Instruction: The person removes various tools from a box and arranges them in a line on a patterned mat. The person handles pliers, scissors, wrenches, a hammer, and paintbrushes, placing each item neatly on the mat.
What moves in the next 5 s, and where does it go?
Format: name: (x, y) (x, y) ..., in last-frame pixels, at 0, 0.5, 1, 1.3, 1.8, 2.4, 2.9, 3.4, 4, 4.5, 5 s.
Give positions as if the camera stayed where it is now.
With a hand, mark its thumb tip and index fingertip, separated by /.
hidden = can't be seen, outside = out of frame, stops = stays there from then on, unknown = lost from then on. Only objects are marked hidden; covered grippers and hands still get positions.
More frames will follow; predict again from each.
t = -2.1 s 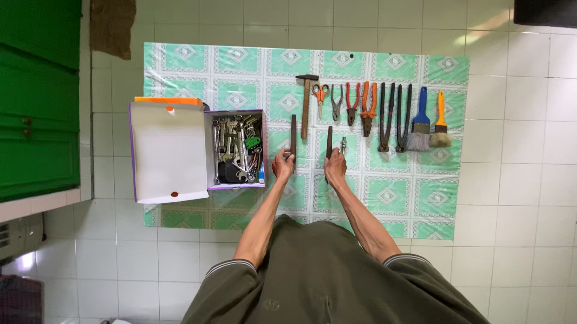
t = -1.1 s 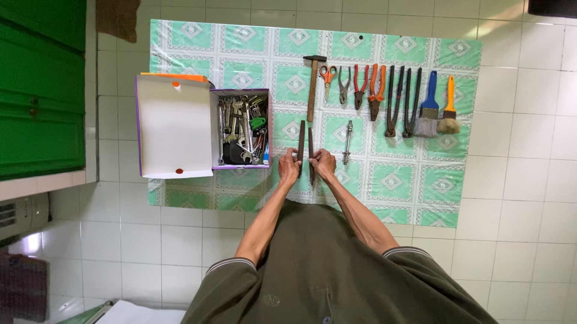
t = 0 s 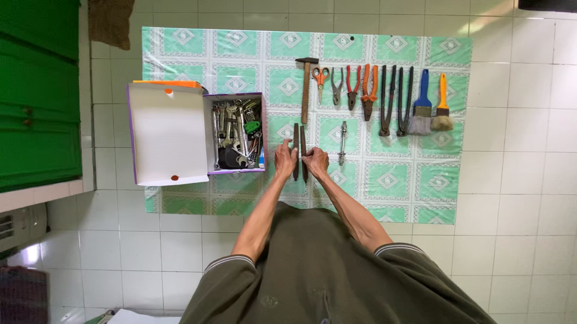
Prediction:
flat dark metal file: (296, 151) (296, 152) (296, 152) (296, 152) (296, 152) (296, 152) (296, 152) (296, 152) (292, 131) (291, 97) (293, 88)
narrow rusty metal file: (304, 153) (303, 153) (303, 153) (303, 153) (303, 153) (303, 153) (303, 153) (303, 153) (301, 143) (303, 99) (303, 91)
wooden-handled hammer: (306, 89) (306, 89) (307, 88) (310, 81) (303, 74) (319, 125) (322, 151) (319, 152) (317, 144) stops
left hand: (296, 148)/(291, 138) (305, 119)/(297, 110) (311, 108)/(303, 99) (315, 98)/(308, 94) (301, 98)/(301, 92) (319, 152)/(315, 144) (324, 175)/(320, 167) (300, 168)/(295, 164) (295, 144)/(288, 139) (292, 113)/(286, 106) (295, 106)/(287, 102)
right hand: (301, 156)/(308, 153) (316, 146)/(319, 147) (335, 144)/(337, 145) (336, 144)/(336, 145) (325, 134)/(327, 135) (312, 131)/(319, 131) (316, 153)/(322, 152) (316, 153)/(326, 151) (298, 149)/(304, 149) (301, 104)/(306, 104) (306, 100)/(311, 96)

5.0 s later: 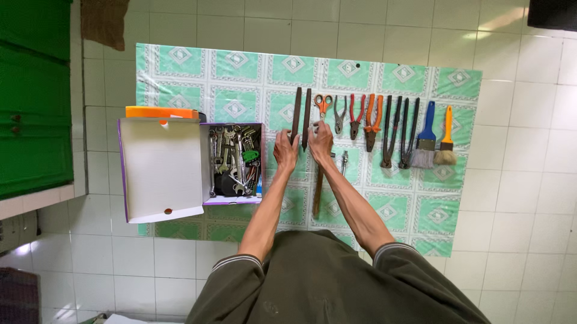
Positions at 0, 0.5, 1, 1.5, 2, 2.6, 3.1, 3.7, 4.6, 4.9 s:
wooden-handled hammer: (319, 183) (316, 185) (292, 190) (292, 186) (291, 184) (292, 183) stops
silver axle bolt with nuts: (344, 167) (344, 167) (343, 170) (317, 179) (300, 187) stops
left hand: (298, 137)/(290, 133) (319, 194)/(310, 187) (294, 201)/(287, 195) (294, 196)/(287, 191) (294, 196)/(286, 191) (293, 198)/(286, 190) (289, 206)/(283, 196) (233, 205)/(225, 196) (222, 187)/(215, 174) (224, 187)/(219, 176)
right hand: (310, 130)/(315, 126) (318, 159)/(323, 154) (339, 168)/(349, 162) (312, 184)/(317, 183) (296, 190)/(301, 189) (296, 190)/(302, 189) (297, 191)/(305, 185) (253, 188)/(256, 179) (233, 180)/(238, 169) (234, 179)/(239, 166)

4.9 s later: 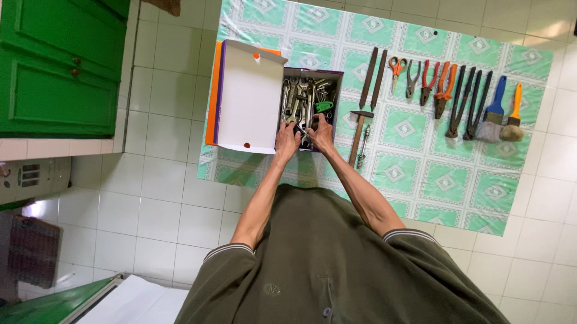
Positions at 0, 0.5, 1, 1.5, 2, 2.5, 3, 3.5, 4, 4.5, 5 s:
large silver offset ring wrench: hidden hidden hidden hidden (304, 90) (378, 120) (387, 131) (385, 132) (387, 136) (390, 137) (383, 134)
left hand: (299, 133)/(295, 122) (301, 128)/(298, 124) (308, 120)/(304, 119) (302, 116)/(298, 111) (308, 104)/(308, 99) (369, 138)/(373, 130) (372, 156)/(371, 146) (370, 165)/(369, 157) (377, 155)/(376, 152) (386, 152)/(388, 154) (383, 156)/(380, 147)
right hand: (308, 127)/(315, 115) (307, 127)/(312, 123) (307, 122)/(309, 120) (305, 131)/(308, 123) (322, 117)/(319, 112) (374, 125)/(370, 123) (386, 129)/(386, 132) (381, 130)/(383, 130) (385, 133)/(383, 136) (389, 134)/(385, 132) (380, 132)/(379, 133)

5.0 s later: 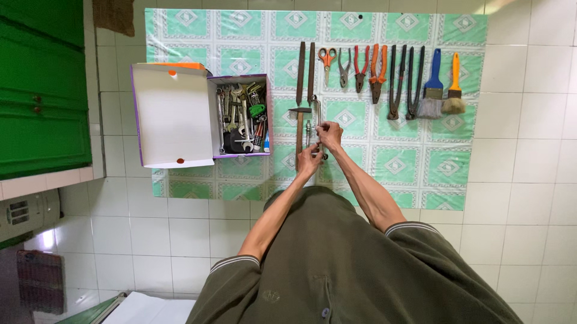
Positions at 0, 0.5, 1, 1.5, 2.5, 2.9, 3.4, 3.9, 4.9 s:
left hand: (322, 151)/(320, 141) (319, 159)/(316, 149) (309, 162)/(307, 151) (302, 159)/(308, 145) (298, 145)/(300, 131) (297, 146)/(300, 130) (296, 149)/(298, 132) (295, 146)/(296, 130) (219, 136)/(208, 124)
right hand: (316, 126)/(317, 127) (317, 126)/(321, 128) (320, 127)/(323, 128) (316, 131)/(320, 132) (314, 132)/(320, 132) (313, 134)/(318, 133) (313, 135)/(318, 133) (314, 132)/(320, 130) (227, 126)/(227, 119)

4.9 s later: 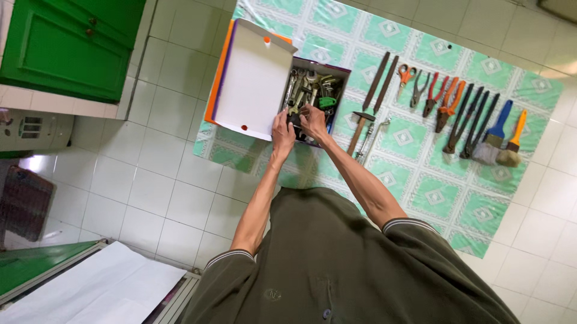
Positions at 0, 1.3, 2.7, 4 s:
silver offset ring wrench: hidden (314, 93) (395, 156) (393, 150)
left hand: (291, 121)/(286, 107) (300, 114)/(303, 109) (380, 182)/(382, 169) (370, 167)/(373, 164)
right hand: (300, 114)/(301, 107) (320, 87)/(314, 92) (387, 155)/(386, 156) (385, 152)/(388, 155)

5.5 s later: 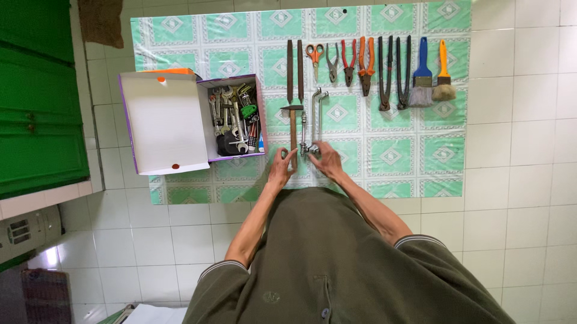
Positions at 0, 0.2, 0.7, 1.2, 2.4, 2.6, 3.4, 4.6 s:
wooden-handled hammer: (293, 135) (293, 135) (293, 135) (292, 134) (298, 123) (302, 136) (291, 133) (292, 132)
left hand: (296, 171)/(297, 148) (294, 170)/(298, 150) (295, 170)/(297, 152) (294, 150)/(288, 137) (286, 136)/(288, 130) (290, 137)/(292, 132) (293, 146)/(288, 129) (295, 160)/(293, 146)
right hand: (309, 154)/(312, 143) (304, 158)/(303, 143) (302, 156)/(303, 143) (310, 149)/(311, 145) (323, 120)/(320, 122) (330, 125)/(321, 121) (291, 168)/(291, 161) (300, 161)/(304, 154)

